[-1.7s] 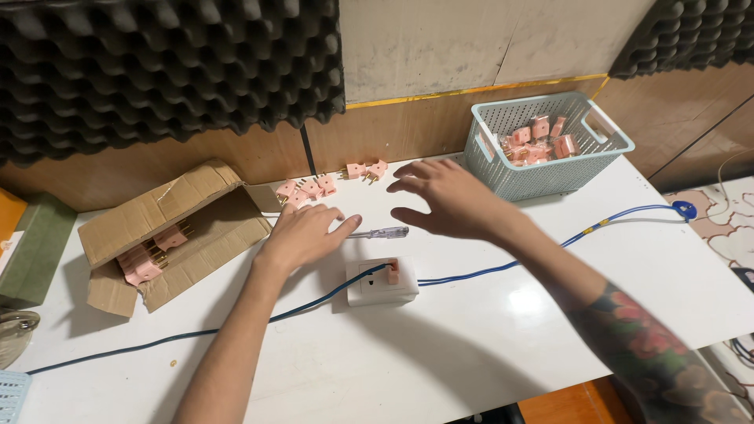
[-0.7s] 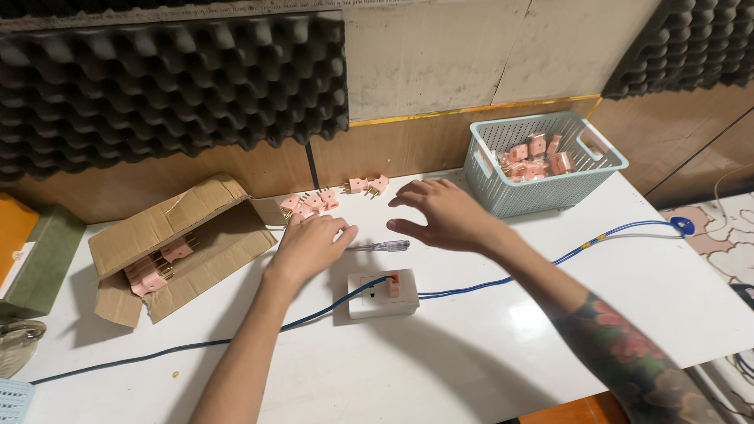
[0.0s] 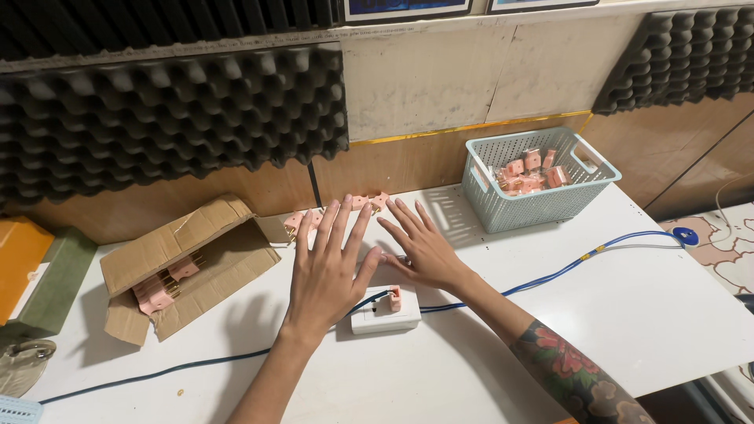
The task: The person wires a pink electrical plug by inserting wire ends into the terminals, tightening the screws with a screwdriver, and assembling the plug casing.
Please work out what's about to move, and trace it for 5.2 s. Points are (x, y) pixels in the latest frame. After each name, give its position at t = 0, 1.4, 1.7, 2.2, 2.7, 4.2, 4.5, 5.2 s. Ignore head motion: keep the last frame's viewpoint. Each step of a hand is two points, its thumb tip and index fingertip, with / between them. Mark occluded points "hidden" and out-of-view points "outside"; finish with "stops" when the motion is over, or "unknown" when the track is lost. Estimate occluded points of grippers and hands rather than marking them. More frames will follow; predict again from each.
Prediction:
clear-handled tester screwdriver: (390, 259) (390, 259) (390, 259) (390, 259) (390, 259) (390, 259) (392, 251) (401, 286)
white power socket box: (385, 310) (385, 310) (385, 310) (383, 311) (382, 316) (446, 240) stops
pink plug with dark blue cable: (395, 299) (395, 299) (395, 299) (395, 292) (396, 297) (380, 309) (377, 303) (381, 313)
left hand: (379, 250)/(371, 207) (226, 243)/(307, 230) (269, 239)/(314, 219) (385, 323)/(377, 290) (390, 331)/(377, 291) (370, 315)/(373, 290) (378, 312)/(377, 294) (391, 319)/(375, 312)
right hand: (378, 259)/(378, 220) (493, 185)/(442, 193) (501, 160)/(478, 199) (393, 302)/(391, 288) (393, 304)/(392, 287) (398, 274)/(396, 252) (409, 264)/(410, 248) (408, 288)/(403, 272)

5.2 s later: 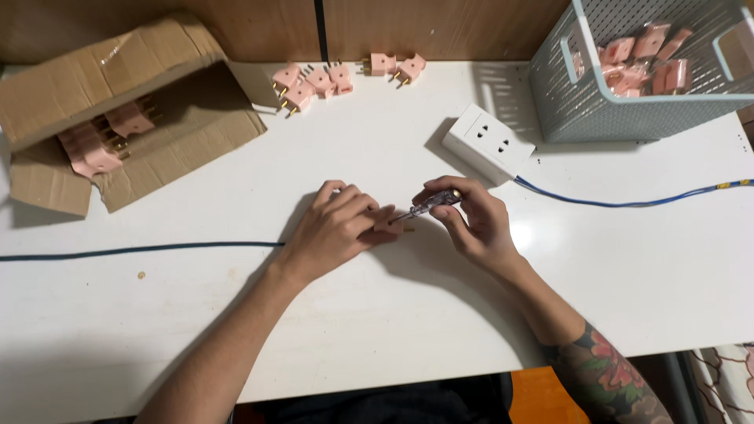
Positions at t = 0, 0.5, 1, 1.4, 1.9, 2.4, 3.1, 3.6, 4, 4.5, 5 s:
clear-handled tester screwdriver: (426, 206) (407, 209) (397, 210) (406, 205) (407, 205) (415, 204) (411, 206) (411, 211) (415, 212) (438, 167) (415, 225)
pink plug with dark blue cable: (389, 225) (387, 223) (386, 226) (388, 223) (388, 223) (390, 224) (389, 224) (388, 224) (390, 223) (391, 215) (342, 159)
left hand: (399, 235)/(382, 223) (398, 237)/(388, 218) (398, 241)/(386, 231) (395, 239)/(387, 227) (398, 236)/(386, 218) (394, 237)/(388, 220) (394, 237)/(385, 219) (394, 238)/(388, 217) (390, 237)/(384, 221) (368, 211)/(385, 206) (334, 170)/(331, 148)
right hand: (433, 207)/(429, 184) (406, 212)/(396, 192) (399, 210)/(382, 195) (410, 213)/(401, 182) (421, 201)/(405, 177) (415, 209)/(414, 183) (421, 204)/(410, 179) (424, 211)/(406, 191) (409, 218)/(406, 187) (451, 160)/(459, 135) (434, 221)/(431, 211)

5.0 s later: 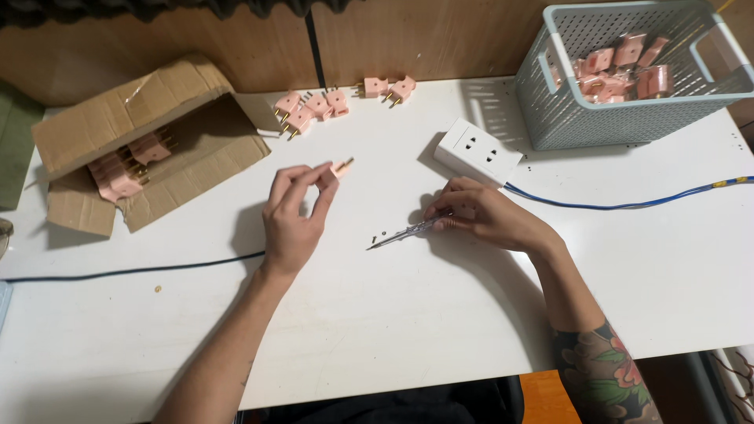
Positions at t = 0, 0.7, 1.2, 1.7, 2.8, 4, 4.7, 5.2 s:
clear-handled tester screwdriver: (409, 232) (397, 196) (382, 223) (419, 181) (366, 271) (410, 257) (433, 205) (438, 200)
pink plug with dark blue cable: (336, 172) (319, 164) (321, 165) (348, 182) (385, 235) (389, 229) (390, 244) (390, 244)
small metal casing screw: (373, 239) (373, 239) (373, 239) (373, 239) (373, 239) (373, 239) (373, 239) (376, 221)
left hand: (331, 183)/(327, 164) (323, 175)/(314, 158) (324, 177)/(315, 159) (344, 188)/(349, 174) (386, 250)/(391, 223) (390, 246)/(394, 219) (339, 202)/(336, 195) (370, 233)/(368, 227)
right hand: (428, 228)/(425, 218) (419, 204)/(417, 192) (401, 237)/(399, 220) (433, 195)/(433, 176) (363, 294)/(352, 285) (397, 267)/(395, 252) (437, 197)/(436, 185) (442, 194)/(440, 180)

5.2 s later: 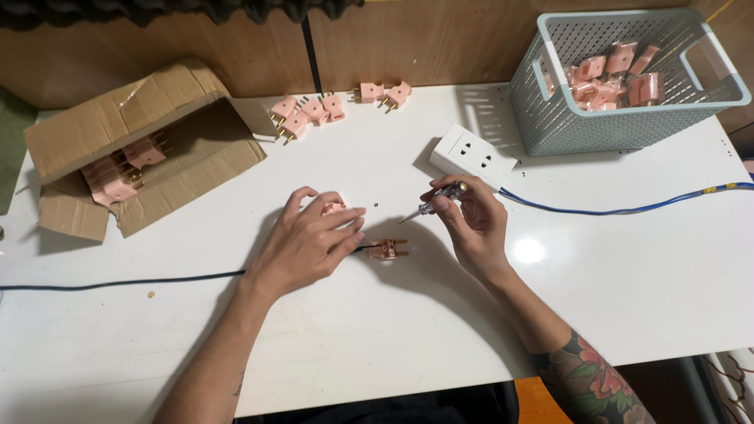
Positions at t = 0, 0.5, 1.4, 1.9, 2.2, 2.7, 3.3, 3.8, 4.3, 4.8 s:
clear-handled tester screwdriver: (431, 205) (427, 209) (412, 223) (399, 233) stops
left hand: (364, 238)/(362, 232) (371, 237)/(375, 219) (396, 255)/(386, 239) stops
right hand: (435, 199)/(433, 185) (426, 204)/(425, 190) (408, 224)/(406, 211) (401, 237)/(399, 223) (396, 238)/(400, 220) (400, 234)/(396, 220) (395, 245)/(391, 218) (400, 238)/(396, 217) (406, 233)/(396, 217) (404, 232)/(393, 211)

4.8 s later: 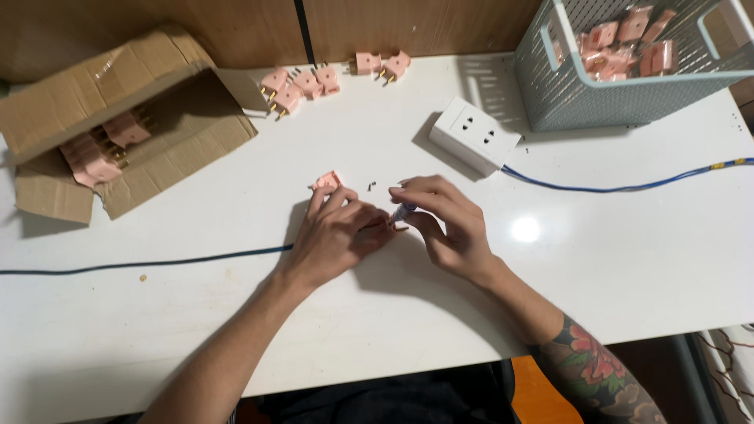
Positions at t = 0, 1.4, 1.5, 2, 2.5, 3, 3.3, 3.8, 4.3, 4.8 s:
clear-handled tester screwdriver: (401, 213) (430, 185) (430, 183) (427, 184) (417, 193) (410, 197) (408, 197) (402, 211) stops
left hand: (391, 237)/(385, 219) (325, 193)/(317, 179) (310, 196)/(303, 183) (305, 198)/(298, 180) (387, 244)/(378, 217) (394, 238)/(380, 221) stops
right hand: (404, 212)/(392, 191) (439, 178)/(446, 145) (439, 177)/(446, 144) (435, 178)/(442, 146) (418, 189)/(424, 158) (410, 196)/(415, 169) (407, 199)/(413, 173) (401, 215)/(395, 193) stops

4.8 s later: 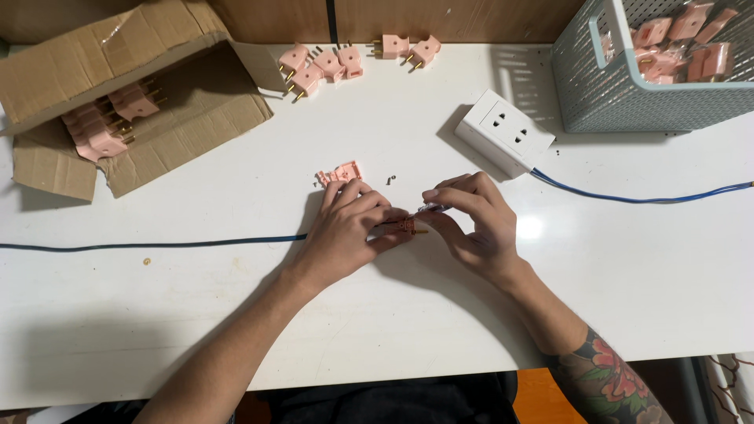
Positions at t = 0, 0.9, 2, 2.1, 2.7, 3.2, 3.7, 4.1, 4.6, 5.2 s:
right hand: (427, 210)/(428, 193) (433, 209)/(431, 179) (432, 209)/(430, 173) (440, 204)/(430, 170) (438, 204)/(429, 171) (436, 209)/(430, 171) (429, 210)/(427, 178) (433, 211)/(430, 175) (429, 211)/(431, 169) (436, 204)/(432, 183)

